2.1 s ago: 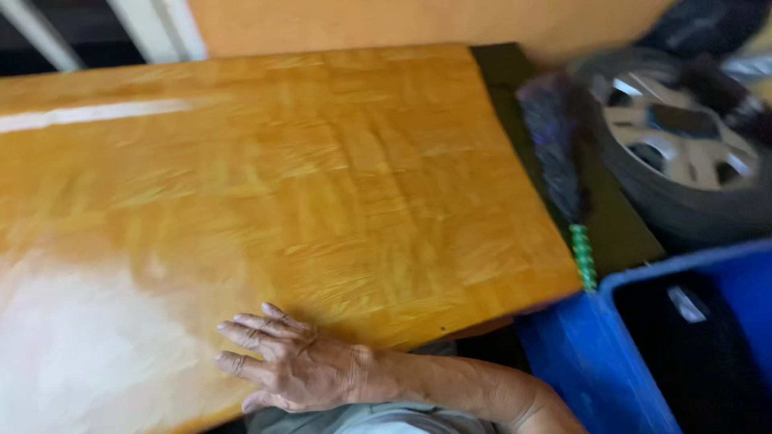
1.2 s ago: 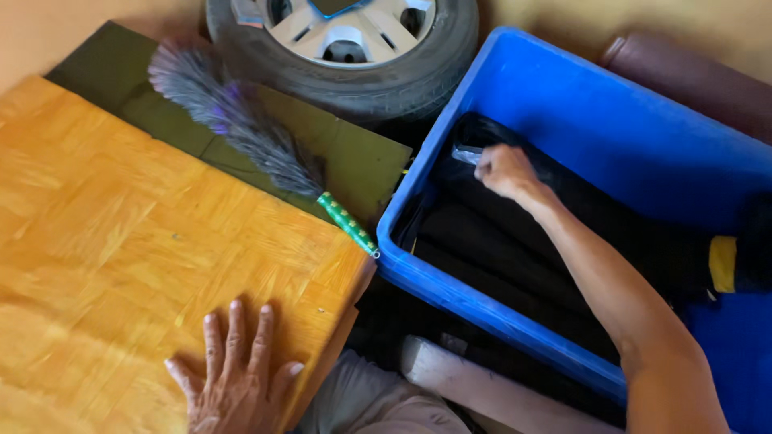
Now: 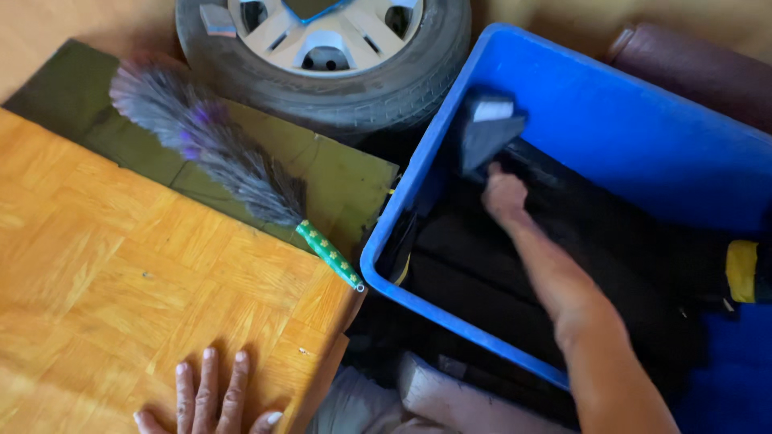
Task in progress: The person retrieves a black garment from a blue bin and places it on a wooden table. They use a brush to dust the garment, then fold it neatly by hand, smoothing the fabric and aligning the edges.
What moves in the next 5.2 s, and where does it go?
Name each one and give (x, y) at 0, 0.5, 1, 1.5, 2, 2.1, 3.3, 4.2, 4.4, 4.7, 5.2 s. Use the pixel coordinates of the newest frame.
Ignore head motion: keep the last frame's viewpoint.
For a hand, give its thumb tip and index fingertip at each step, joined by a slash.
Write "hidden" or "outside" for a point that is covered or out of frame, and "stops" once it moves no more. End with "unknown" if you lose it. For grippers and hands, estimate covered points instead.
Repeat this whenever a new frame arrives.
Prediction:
black garment with yellow panel: (579, 239) (469, 161) outside outside outside outside outside outside outside outside outside
feather duster with green handle: (233, 163) (233, 163) (233, 163) (233, 163) (233, 163) (233, 163) (233, 163) outside (170, 239) (274, 148) (259, 154)
left hand: (276, 404)/(242, 354) (356, 361)/(313, 283) (175, 338)/(180, 335) outside outside outside outside outside outside outside outside
right hand: (493, 193)/(494, 175) (461, 215)/(456, 206) (301, 345)/(242, 343) (286, 374)/(250, 359) outside outside (139, 323)/(144, 280) outside (236, 322)/(188, 293) (306, 241)/(294, 196) (310, 241)/(298, 200)

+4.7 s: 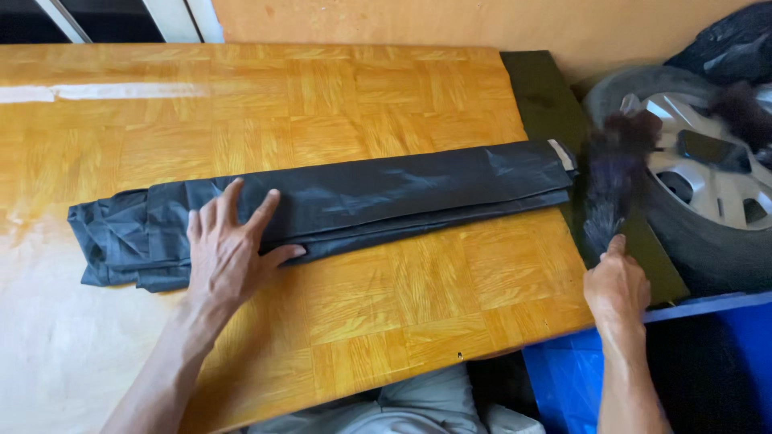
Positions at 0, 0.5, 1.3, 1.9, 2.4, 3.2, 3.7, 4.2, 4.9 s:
black garment with yellow panel: (326, 207) (339, 185) (344, 218) (338, 206) (352, 207) (352, 207) (352, 207) (340, 209) (346, 215)
feather duster with green handle: (610, 199) (602, 192) (547, 147) (559, 190) (220, 263) (613, 183) (597, 190) stops
left hand: (299, 251)/(275, 193) (273, 127)/(262, 129) (293, 167)/(293, 166) (309, 153)/(303, 116) (178, 233)/(132, 196) (307, 247)/(274, 197) (368, 278)/(350, 229) (366, 278)/(349, 230) (362, 291)/(350, 235)
right hand: (604, 267)/(624, 237) (600, 269)/(616, 240) (541, 261)/(549, 209) (569, 277)/(576, 227) (300, 322)/(265, 289) (618, 251)/(623, 238) (381, 144)/(370, 122) (375, 177)/(363, 167) (576, 235)/(612, 220)

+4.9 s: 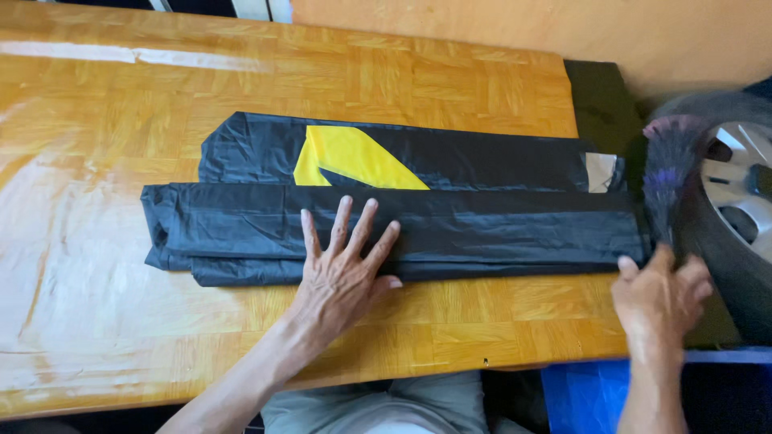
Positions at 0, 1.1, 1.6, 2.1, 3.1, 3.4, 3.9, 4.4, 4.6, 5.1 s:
feather duster with green handle: (663, 215) (459, 205) (606, 193) (570, 184) (597, 187) (601, 186) (723, 180) (376, 212) (551, 198) (464, 156)
left hand: (399, 281)/(397, 224) (394, 277)/(362, 218) (388, 237)/(373, 199) (375, 156)/(375, 131) (376, 163)/(383, 122) (382, 142)/(378, 137) (389, 234)/(388, 235) (389, 269)/(368, 268) (393, 270)/(382, 241) (390, 267)/(378, 237)
right hand: (626, 260)/(668, 250) (530, 289)/(513, 245) (634, 294)/(635, 259) (599, 273)/(604, 243) (591, 275)/(607, 251) (594, 275)/(610, 247) (655, 284)/(691, 252) (455, 293)/(425, 252) (601, 294)/(587, 254) (529, 223)/(520, 202)

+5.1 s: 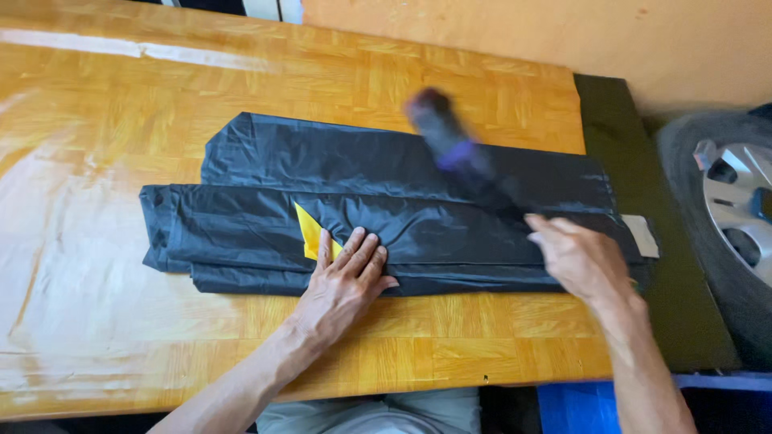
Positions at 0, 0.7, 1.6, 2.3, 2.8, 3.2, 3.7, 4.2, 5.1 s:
feather duster with green handle: (473, 171) (423, 174) (570, 134) (428, 208) (771, 224) (680, 200) (662, 200) (665, 202) (669, 215)
left hand: (395, 281)/(384, 249) (394, 280)/(382, 248) (386, 264)/(378, 202) (382, 233)/(385, 239) (373, 257)/(375, 211) (397, 277)/(412, 191) (397, 227)/(405, 219) (396, 142)/(394, 134) (386, 156)/(390, 153)
right hand: (535, 240)/(527, 218) (495, 209)/(488, 203) (639, 201)/(630, 189) (511, 182)/(509, 194) outside (711, 274)/(712, 260) (677, 281)/(682, 268) (676, 280)/(681, 269) (540, 279)/(539, 242)

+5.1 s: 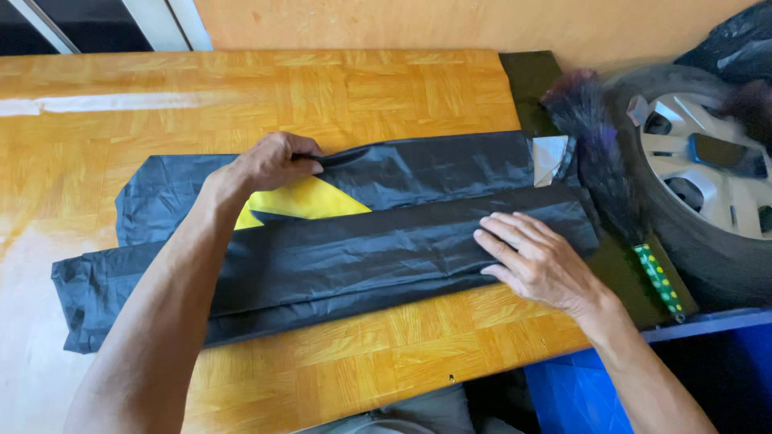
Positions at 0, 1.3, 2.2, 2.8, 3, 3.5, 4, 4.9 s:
black garment with yellow panel: (335, 235) (312, 238) (307, 247) stops
left hand: (318, 171)/(322, 166) (284, 180)/(298, 161) (294, 178)/(303, 161) (247, 209)/(208, 164) (242, 212)/(202, 165) (245, 214)/(207, 165) (241, 207)/(207, 164) (202, 183)/(187, 184)
right hand: (486, 269)/(476, 232) (375, 168)/(393, 158) (322, 230)/(338, 179) (337, 224)/(355, 172) (336, 223)/(354, 170) (335, 225)/(359, 175) (261, 238)/(280, 178) (369, 198)/(392, 154)

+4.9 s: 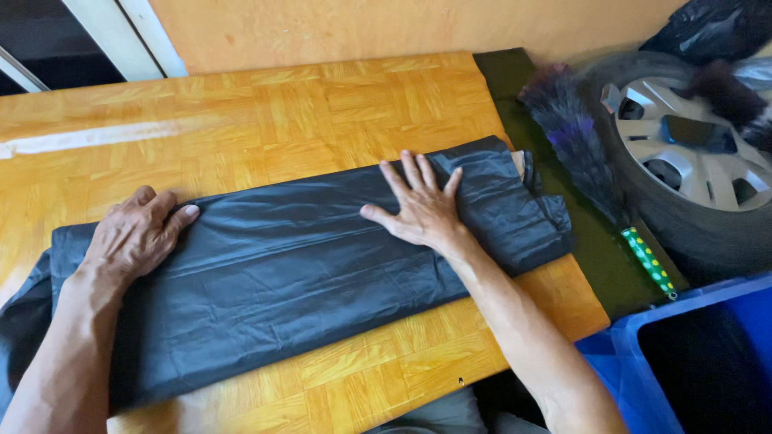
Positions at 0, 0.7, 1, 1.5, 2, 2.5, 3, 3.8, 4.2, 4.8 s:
left hand: (192, 211)/(176, 214) (333, 251)/(306, 194) (334, 253)/(305, 190) (333, 253)/(305, 188) (335, 259)/(306, 189) (339, 260)/(308, 191) (337, 261)/(307, 190) (335, 261)/(298, 190) (261, 225)/(206, 190) (281, 226)/(226, 187)
right hand: (362, 209)/(381, 163) (379, 202)/(402, 161) (378, 202)/(401, 162) (313, 228)/(326, 177) (390, 195)/(420, 157) (407, 286)/(415, 220) (437, 227)/(464, 193) (398, 185)/(429, 148) stops

